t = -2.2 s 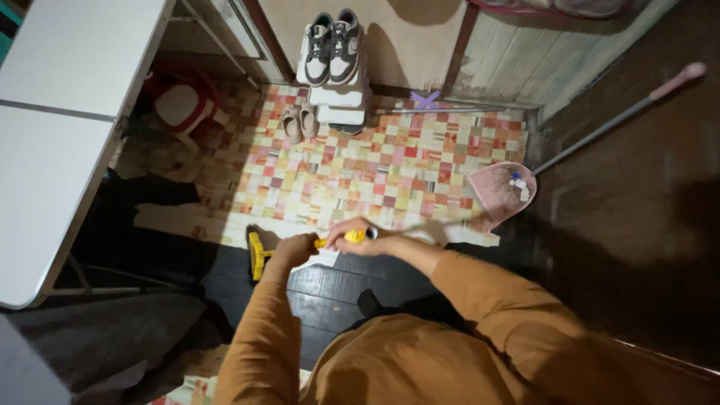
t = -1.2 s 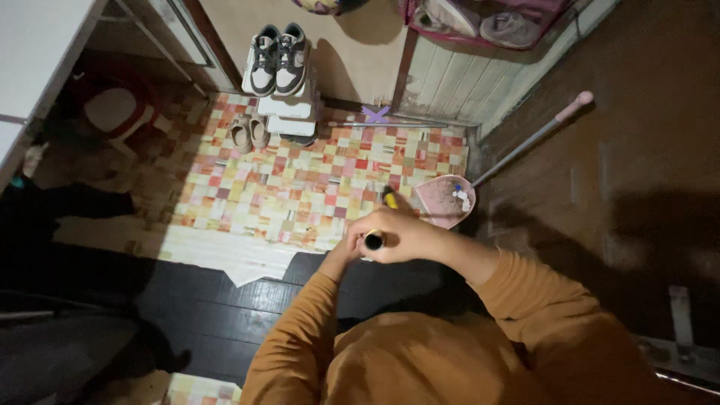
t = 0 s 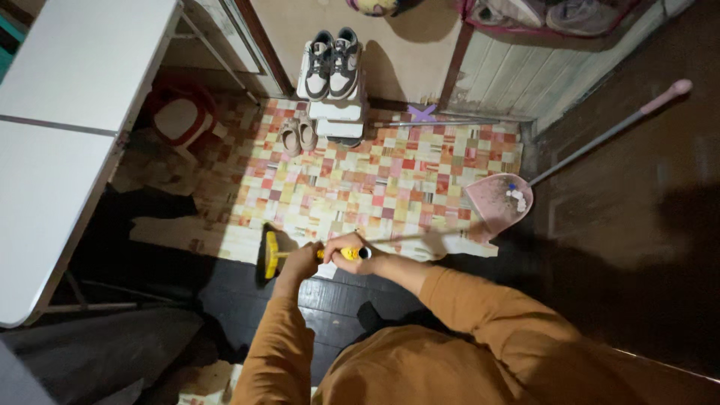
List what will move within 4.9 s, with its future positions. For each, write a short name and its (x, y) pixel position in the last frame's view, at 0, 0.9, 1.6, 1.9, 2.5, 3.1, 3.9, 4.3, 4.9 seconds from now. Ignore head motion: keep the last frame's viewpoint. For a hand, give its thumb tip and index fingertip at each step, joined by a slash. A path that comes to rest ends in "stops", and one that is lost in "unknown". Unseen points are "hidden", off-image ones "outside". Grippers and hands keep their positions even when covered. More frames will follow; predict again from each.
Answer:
yellow broom: (308, 254) (488, 250) (357, 309) (306, 328) (412, 290) (482, 266) (304, 315) (345, 292) (463, 263)
left hand: (323, 260)/(324, 248) (483, 252)/(480, 239) (365, 307)/(354, 293) (325, 322)/(321, 309) (414, 290)/(416, 281) (484, 270)/(481, 255) (327, 309)/(323, 297) (358, 291)/(353, 278) (465, 266)/(466, 255)
right hand: (334, 256)/(329, 262) (476, 287)/(466, 283) (382, 307)/(373, 311) (338, 329)/(333, 331) (422, 310)/(415, 315) (471, 292)/(454, 283) (343, 315)/(340, 320) (365, 286)/(360, 293) (451, 293)/(452, 292)

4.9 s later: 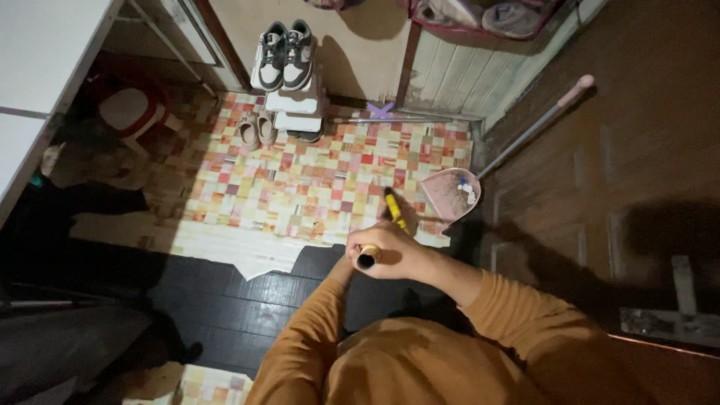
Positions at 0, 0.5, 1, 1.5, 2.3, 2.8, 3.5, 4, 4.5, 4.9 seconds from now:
yellow broom: (381, 235) (350, 243) (235, 290) (322, 267) (409, 249) (273, 278) (311, 241) (384, 212) (403, 188) (286, 191)
left hand: (392, 244)/(394, 234) (361, 250)/(366, 237) (261, 286)/(260, 276) (335, 275)/(338, 264) (408, 256)/(415, 243) (285, 282)/(287, 267) (324, 252)/(327, 246) (391, 226)/(396, 217) (403, 195)/(409, 188) (293, 205)/(298, 190)
right hand: (353, 255)/(354, 255) (327, 244)/(315, 240) (267, 282)/(262, 285) (325, 273)/(318, 277) (387, 273)/(378, 275) (295, 260)/(291, 262) (304, 239)/(296, 243) (370, 209)/(364, 210) (388, 164)/(378, 163) (303, 174)/(300, 174)

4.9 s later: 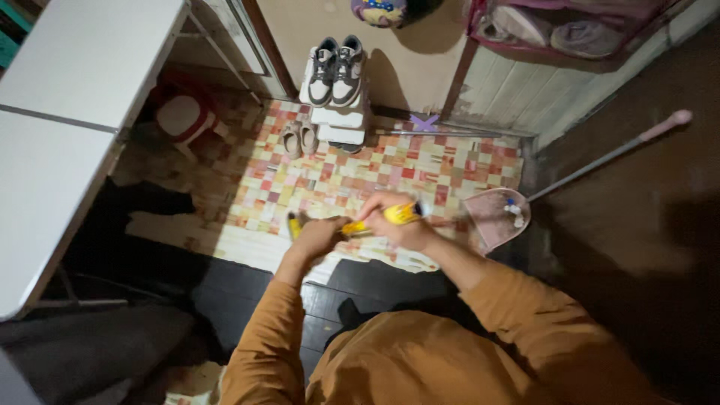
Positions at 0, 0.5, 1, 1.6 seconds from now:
yellow broom: (342, 230) (312, 223) (439, 198) (444, 145)
left hand: (344, 238)/(349, 222) (322, 234)/(324, 224) (434, 216)/(437, 207) (453, 153)/(453, 146)
right hand: (367, 220)/(363, 220) (321, 220)/(314, 222) (444, 182)/(437, 182) (640, 97)/(671, 63)

